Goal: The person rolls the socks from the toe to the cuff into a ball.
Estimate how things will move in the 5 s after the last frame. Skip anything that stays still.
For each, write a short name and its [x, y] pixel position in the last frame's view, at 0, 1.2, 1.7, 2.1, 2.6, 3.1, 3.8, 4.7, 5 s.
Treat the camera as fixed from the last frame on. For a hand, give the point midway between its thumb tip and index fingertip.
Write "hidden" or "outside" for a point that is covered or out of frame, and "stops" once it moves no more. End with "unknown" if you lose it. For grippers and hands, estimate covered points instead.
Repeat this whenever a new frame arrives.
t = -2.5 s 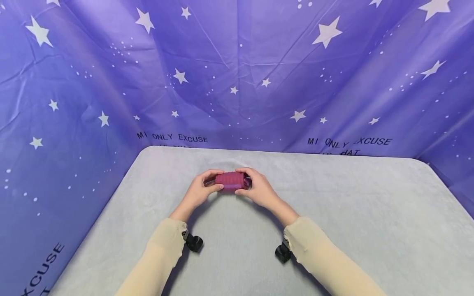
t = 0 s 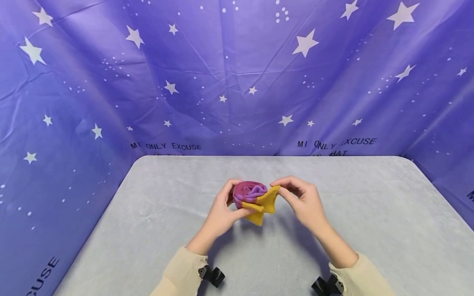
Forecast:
rolled purple and yellow socks: [253, 199] [259, 214] [258, 209] [253, 206] [252, 203] [250, 200] [245, 194] stops
left hand: [254, 197] [262, 216] [262, 210] [256, 205] [253, 199] [250, 196] [242, 192] [242, 185] [244, 187]
right hand: [279, 188] [274, 201] [278, 201] [267, 206] [263, 203] [277, 210] [269, 217] [270, 208] [271, 209]

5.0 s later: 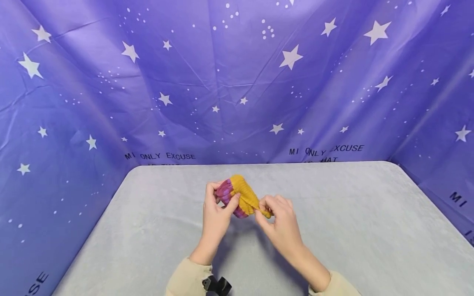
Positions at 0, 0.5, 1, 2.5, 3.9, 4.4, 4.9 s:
rolled purple and yellow socks: [238, 196] [237, 195] [230, 188] [240, 192] [239, 201] [238, 194] [238, 194]
left hand: [237, 192] [232, 190] [226, 187] [240, 187] [237, 190] [235, 187] [237, 193]
right hand: [263, 213] [257, 212] [253, 204] [258, 199] [257, 205] [258, 208] [261, 196]

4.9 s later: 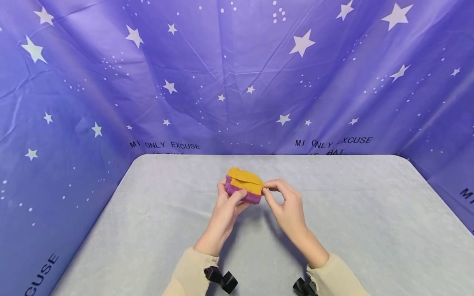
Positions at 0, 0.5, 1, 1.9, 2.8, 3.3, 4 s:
rolled purple and yellow socks: [244, 186] [242, 183] [246, 184] [255, 192] [256, 190] [255, 187] [253, 183]
left hand: [242, 185] [242, 185] [246, 186] [256, 194] [255, 184] [254, 186] [250, 181]
right hand: [266, 189] [264, 198] [268, 188] [271, 186] [269, 195] [273, 193] [266, 207]

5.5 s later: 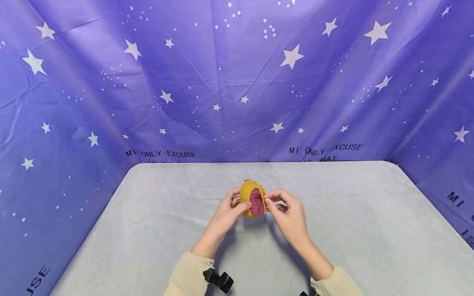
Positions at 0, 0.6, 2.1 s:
rolled purple and yellow socks: [253, 199] [242, 198] [257, 193]
right hand: [268, 199] [262, 207] [264, 188]

